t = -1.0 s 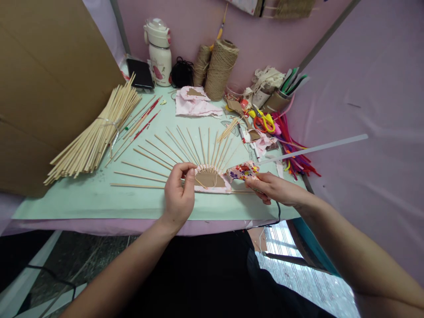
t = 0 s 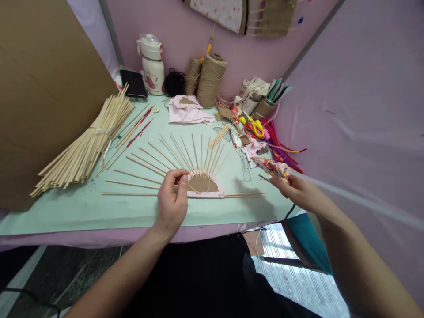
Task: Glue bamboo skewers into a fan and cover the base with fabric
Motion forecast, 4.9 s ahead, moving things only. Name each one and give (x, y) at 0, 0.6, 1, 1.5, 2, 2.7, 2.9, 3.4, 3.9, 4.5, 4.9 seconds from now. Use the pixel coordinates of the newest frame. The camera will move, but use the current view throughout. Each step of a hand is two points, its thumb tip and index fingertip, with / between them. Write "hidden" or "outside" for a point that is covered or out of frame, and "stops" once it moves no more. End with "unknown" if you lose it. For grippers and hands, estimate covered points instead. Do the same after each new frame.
long bamboo skewer: hidden hidden hidden (221, 135) (226, 176) (220, 177) (220, 177) (220, 177) (222, 177) (220, 178) (220, 179)
short thin wooden stick: (192, 187) (195, 191) (200, 195) (199, 195) (204, 200) hidden hidden hidden hidden hidden hidden
left hand: (145, 174)/(148, 173) (148, 174)/(151, 174) (152, 181)/(157, 179) (152, 184)/(158, 182) (163, 186)/(171, 183) (166, 191)/(175, 188) stops
right hand: (230, 175)/(234, 181) (238, 176)/(233, 163) (203, 133)/(199, 136) (191, 124)/(190, 127) (200, 168)/(192, 170) (194, 169)/(191, 171) (192, 170)/(189, 172) (190, 171)/(184, 171) (181, 176)/(182, 174) stops

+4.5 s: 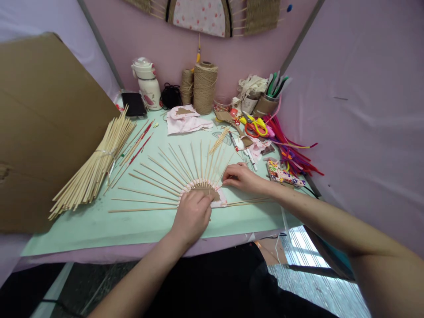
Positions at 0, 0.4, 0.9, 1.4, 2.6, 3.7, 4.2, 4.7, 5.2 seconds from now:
long bamboo skewer: (225, 182) (225, 182) (226, 180) (226, 180) (234, 176) (230, 181) stops
left hand: (167, 200)/(175, 196) (168, 201)/(175, 196) (168, 202)/(175, 198) (168, 202)/(175, 198) (179, 180)/(178, 177) (169, 180)/(171, 186) (171, 182)/(173, 186) stops
right hand: (182, 180)/(185, 181) (181, 181)/(184, 181) (181, 181)/(185, 180) (182, 181)/(186, 180) (185, 187)/(186, 188) (194, 170)/(189, 169) (187, 174)/(185, 176) stops

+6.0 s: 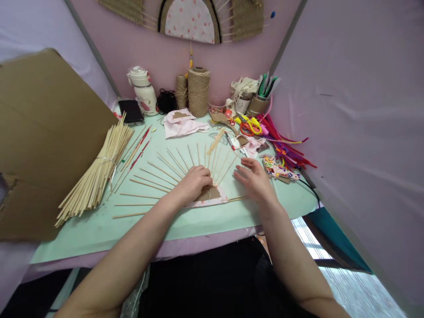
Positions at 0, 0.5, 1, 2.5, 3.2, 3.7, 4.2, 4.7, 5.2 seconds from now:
right hand: (198, 166)/(201, 159) (195, 169)/(199, 163) (194, 170)/(198, 164) (182, 173)/(183, 176) (181, 175)/(183, 177) (181, 175)/(183, 177) (180, 179)/(180, 178) (182, 180)/(180, 181) (180, 185)/(178, 187)

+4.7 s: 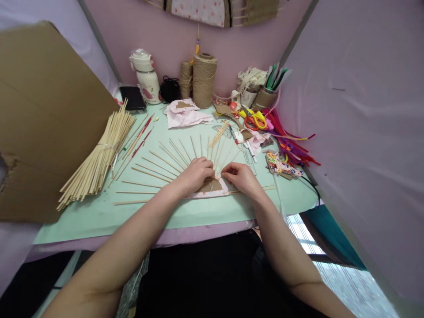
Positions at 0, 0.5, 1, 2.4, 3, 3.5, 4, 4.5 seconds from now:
left hand: (172, 174)/(170, 180) (173, 175)/(170, 180) (174, 176)/(171, 180) (174, 176)/(172, 179) (166, 168)/(174, 175) (169, 174)/(172, 179) stops
right hand: (183, 172)/(182, 173) (182, 177)/(179, 179) (183, 181)/(176, 179) (182, 179)/(177, 174) (193, 171)/(184, 167) (187, 172)/(181, 169) (184, 172)/(183, 172) (183, 172)/(182, 172)

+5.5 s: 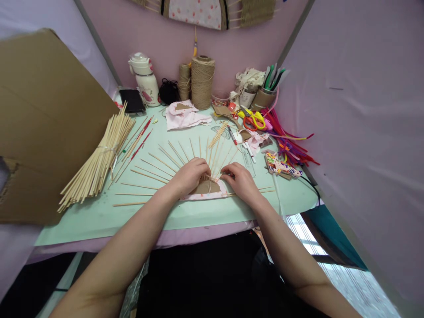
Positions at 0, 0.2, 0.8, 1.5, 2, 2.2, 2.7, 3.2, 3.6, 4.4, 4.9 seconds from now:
floral hot glue gun: (281, 165) (281, 165) (281, 165) (281, 165) (281, 165) (281, 165) (281, 165) (281, 165) (281, 165) (288, 167) (295, 163)
left hand: (164, 171)/(170, 176) (167, 173)/(172, 177) (170, 177)/(170, 182) stops
right hand: (182, 173)/(181, 173) (182, 174)/(181, 173) (182, 173)/(181, 172) (182, 174)/(181, 172) (183, 173)/(181, 173) (183, 174)/(181, 172) (183, 174)/(181, 172) (188, 174)/(187, 173) (195, 180)/(193, 180) (240, 168)/(238, 159) (246, 166)/(242, 156)

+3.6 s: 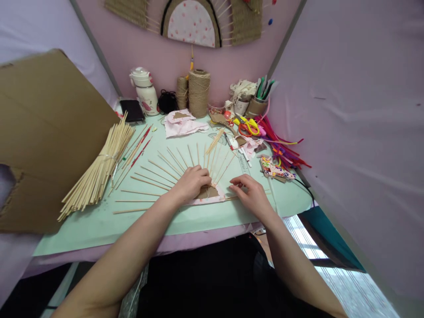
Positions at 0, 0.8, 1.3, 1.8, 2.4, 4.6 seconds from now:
floral hot glue gun: (276, 170) (279, 169) (284, 165) (302, 164) hidden (380, 185)
cardboard and pink fabric scrap: hidden hidden hidden (274, 178) hidden (252, 167)
right hand: (192, 184)/(191, 184) (236, 172)/(233, 163) (240, 169)/(237, 160) (255, 169)/(250, 169) unknown

